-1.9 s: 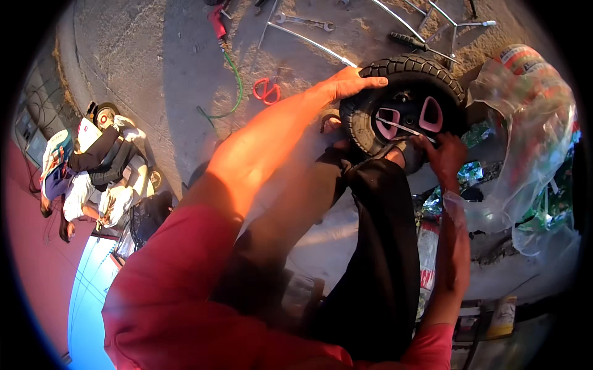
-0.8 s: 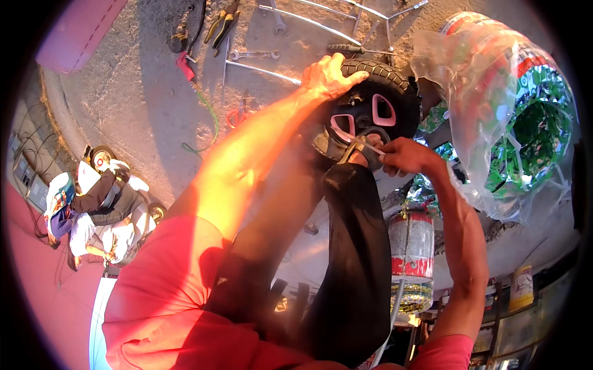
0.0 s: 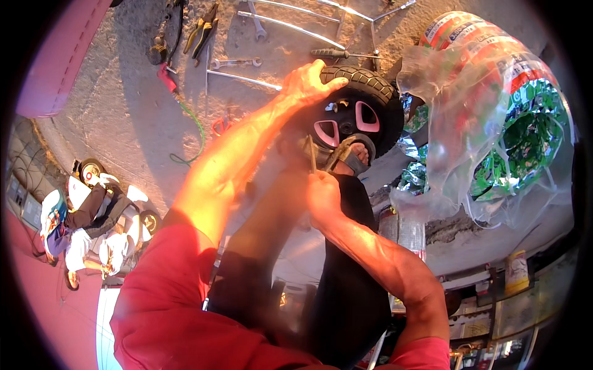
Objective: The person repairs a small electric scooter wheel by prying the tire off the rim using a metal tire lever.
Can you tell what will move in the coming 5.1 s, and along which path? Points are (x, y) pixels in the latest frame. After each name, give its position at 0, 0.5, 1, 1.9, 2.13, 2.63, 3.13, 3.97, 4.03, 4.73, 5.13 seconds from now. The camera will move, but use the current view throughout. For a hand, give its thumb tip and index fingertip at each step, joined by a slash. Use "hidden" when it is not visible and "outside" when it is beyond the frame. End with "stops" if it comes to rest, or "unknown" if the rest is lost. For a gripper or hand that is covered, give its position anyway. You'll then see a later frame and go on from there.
metal tire lever: (313, 165) (292, 167) (288, 165) (304, 169) (283, 165) (305, 172) (368, 196) (357, 135) (354, 135) (349, 124) (343, 143)
left hand: (345, 81)/(322, 66) (342, 80)/(319, 64) (336, 83)/(312, 69) (332, 80)/(311, 66) (334, 81)/(311, 66) (331, 79)/(310, 67) (328, 82)/(309, 66) (331, 75)/(319, 67) (328, 73)/(317, 69) (322, 68)/(318, 74) (327, 75)/(308, 64)
right hand: (308, 175)/(302, 175) (273, 193)/(276, 192) (267, 179)/(268, 176) (291, 180)/(288, 187) (264, 175)/(260, 178) (295, 184)/(294, 188) (357, 232)/(357, 229) (377, 154)/(379, 159) (375, 154)/(377, 158) (368, 137)/(374, 142) (358, 159)/(360, 158)

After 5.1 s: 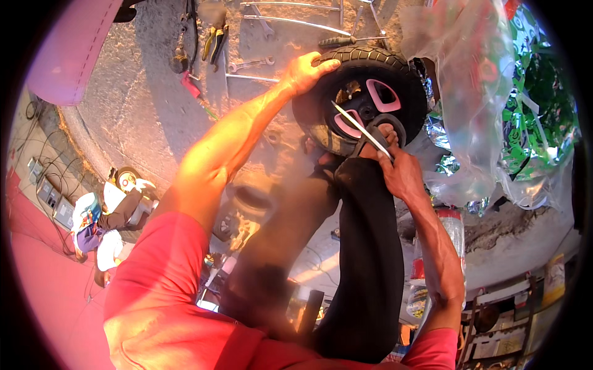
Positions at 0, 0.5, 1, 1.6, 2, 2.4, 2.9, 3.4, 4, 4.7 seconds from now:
black scooter wheel with pink rim inserts: (360, 102) (363, 99) (358, 101) (356, 100) (356, 98) (358, 102) (357, 102) (343, 116) (341, 130) (341, 130)
metal tire lever: (367, 135) (371, 124) (354, 135) (338, 142) (319, 137) (291, 118) (319, 133) (400, 216) (430, 191) (411, 223)
left hand: (340, 63)/(323, 58) (344, 65)/(331, 58) (342, 64)/(328, 57) (343, 69)/(332, 61) (341, 65)/(334, 58) (342, 68)/(336, 58) (345, 67)/(331, 60) (310, 120)/(301, 113) (323, 279)/(321, 272) (345, 215)/(337, 207)
right hand: (383, 150)/(387, 151) (392, 141)/(392, 147) (367, 156)/(358, 159) (340, 163)/(334, 165) (311, 152)/(305, 154) (277, 118)/(269, 124) (315, 140)/(308, 143) (395, 248)/(391, 247) (438, 210)/(443, 217) (414, 235)/(412, 237)

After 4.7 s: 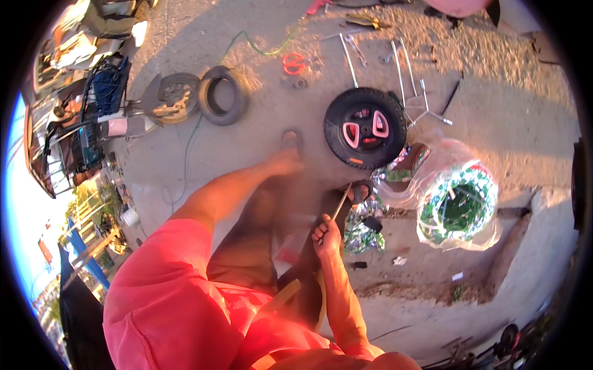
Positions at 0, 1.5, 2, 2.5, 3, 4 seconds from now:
black scooter wheel with pink rim inserts: (365, 128) (344, 128) stops
metal tire lever: (338, 208) (390, 162) (388, 168) (348, 164) (343, 155) (329, 160)
left hand: (303, 166)/(298, 158) (321, 121)/(316, 108) (324, 120)/(316, 101) (325, 125)/(317, 107) (323, 125)/(311, 106) (321, 129)/(307, 115)
right hand: (333, 217)/(330, 217) (379, 168)/(378, 168) (374, 179)/(371, 180) (354, 181)/(353, 183) (355, 168)/(356, 168) (331, 170)/(333, 168)

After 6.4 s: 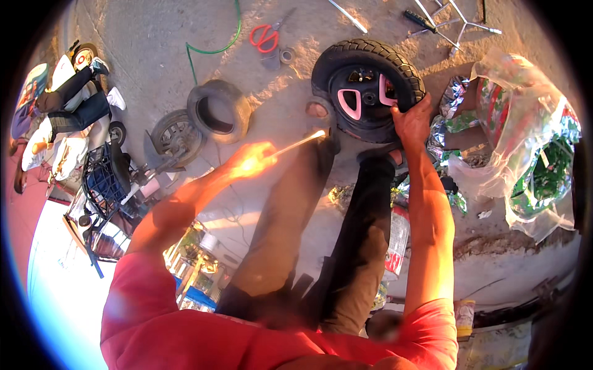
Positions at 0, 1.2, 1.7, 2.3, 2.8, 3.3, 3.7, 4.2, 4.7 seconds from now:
metal tire lever: (289, 148) hidden (384, 162) (391, 171) (396, 165) (393, 152) (402, 176) (366, 124) (362, 101)
left hand: (276, 160)/(274, 156) (345, 124)/(340, 123) (388, 160)/(385, 164) (395, 176)/(393, 177) (400, 175)/(400, 184) (389, 161)/(386, 157) (352, 73)/(367, 39) (337, 75)/(351, 35) (336, 74)/(349, 35)
right hand: (394, 106)/(430, 94) (394, 109)/(428, 92) (391, 109)/(425, 90) (394, 111)/(427, 93) (394, 106)/(428, 88) (393, 158)/(392, 154) (419, 201)/(411, 194) (374, 147)/(372, 138) (368, 114)/(367, 107)

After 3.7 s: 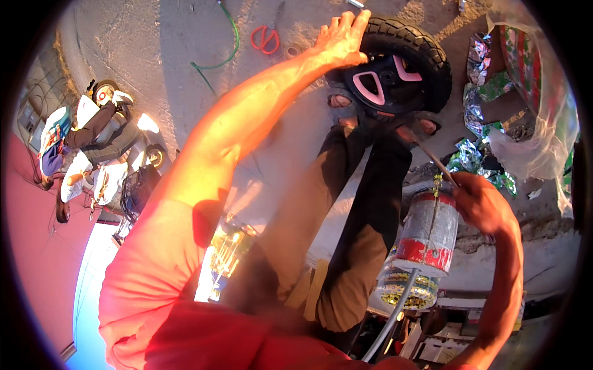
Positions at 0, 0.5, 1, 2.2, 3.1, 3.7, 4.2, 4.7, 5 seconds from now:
metal tire lever: (437, 164) (391, 108) (381, 83) (350, 88) (314, 43) (327, 61) (330, 108) (353, 94) (356, 91)
left hand: (363, 55)/(366, 13) (348, 61)/(348, 14) (346, 59)/(346, 14) (334, 55)/(339, 16) (332, 51)/(340, 22) (337, 59)/(335, 68) (352, 56)/(352, 79) (363, 69)/(358, 81) (363, 64)/(361, 75)
right hand: (460, 191)/(450, 184) (404, 133)/(401, 123) (390, 96)/(389, 89) (348, 90)/(346, 89) (300, 36)/(299, 31) (307, 60)/(302, 68) (320, 140)/(304, 143) (352, 117)/(340, 132) (358, 109)/(348, 126)

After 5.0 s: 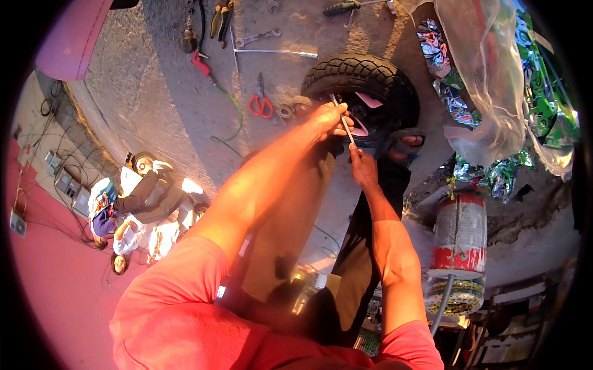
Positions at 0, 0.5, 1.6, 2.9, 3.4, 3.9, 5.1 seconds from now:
metal tire lever: (347, 129) (349, 124) (324, 142) (350, 134) (350, 125) (352, 124) (411, 133)
left hand: (344, 103)/(347, 113) (344, 100)/(345, 109) (335, 97)/(336, 108) (352, 105)/(352, 111) (348, 102)/(350, 108) (347, 99)/(348, 107) (338, 92)/(320, 65)
right hand: (352, 144)/(351, 160) (355, 138)/(359, 153) (325, 138)/(315, 142) (352, 149)/(346, 169) (354, 140)/(354, 159) (355, 136)/(356, 153) (395, 144)/(390, 158)

